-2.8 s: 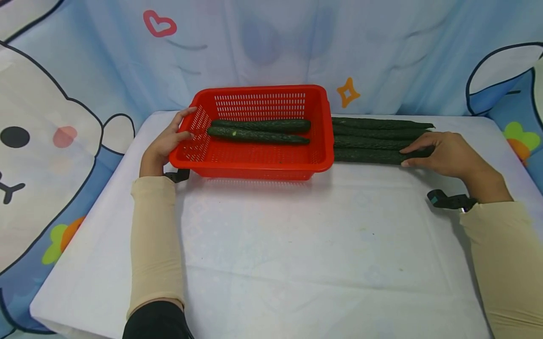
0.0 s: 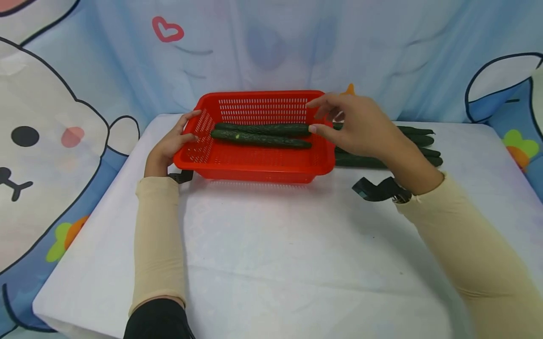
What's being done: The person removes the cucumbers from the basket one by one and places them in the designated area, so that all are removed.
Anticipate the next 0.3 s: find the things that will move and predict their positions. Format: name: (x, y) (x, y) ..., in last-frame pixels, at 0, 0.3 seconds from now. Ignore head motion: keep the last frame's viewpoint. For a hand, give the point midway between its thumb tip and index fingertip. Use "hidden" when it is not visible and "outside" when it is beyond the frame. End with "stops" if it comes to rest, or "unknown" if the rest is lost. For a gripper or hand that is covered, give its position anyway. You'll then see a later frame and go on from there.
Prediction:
right hand: (325, 122) (303, 115)

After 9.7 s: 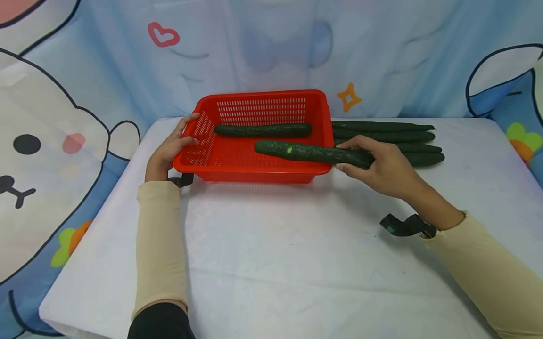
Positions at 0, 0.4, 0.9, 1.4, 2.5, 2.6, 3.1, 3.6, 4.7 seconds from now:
dark green cucumber with a yellow spot: (314, 153) (323, 153) (367, 141) (398, 135) (378, 161) (377, 161) (378, 164) stops
right hand: (352, 160) (363, 157) (408, 143) (441, 136) (413, 159) (410, 160) (415, 165) (413, 168) (412, 171)

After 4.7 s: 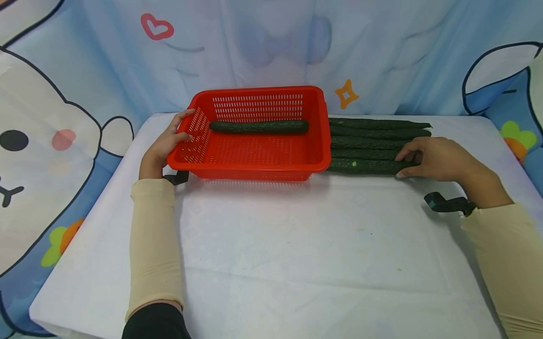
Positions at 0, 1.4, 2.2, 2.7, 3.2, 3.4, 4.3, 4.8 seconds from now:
right hand: (408, 169) (406, 169) (402, 173) (402, 168) (407, 168) (403, 164) (355, 139) (302, 92)

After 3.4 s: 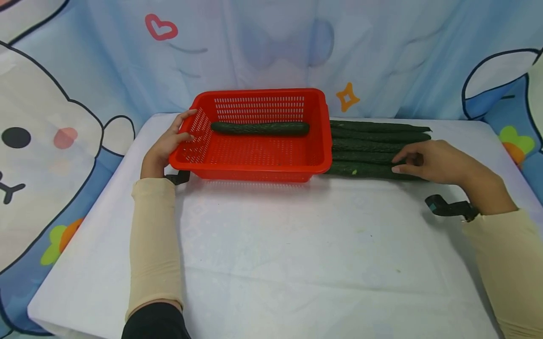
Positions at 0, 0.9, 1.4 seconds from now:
right hand: (403, 166) (356, 141) (303, 94)

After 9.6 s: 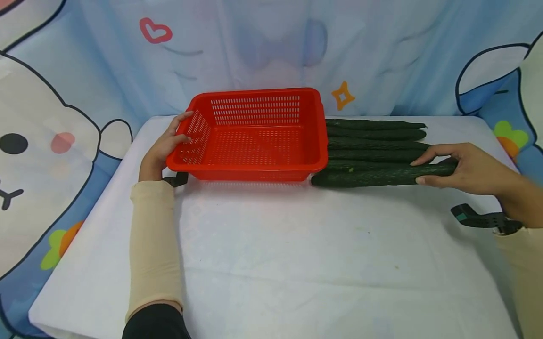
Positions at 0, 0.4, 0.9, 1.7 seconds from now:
right hand: (425, 175) (420, 179) (417, 183) (415, 180)

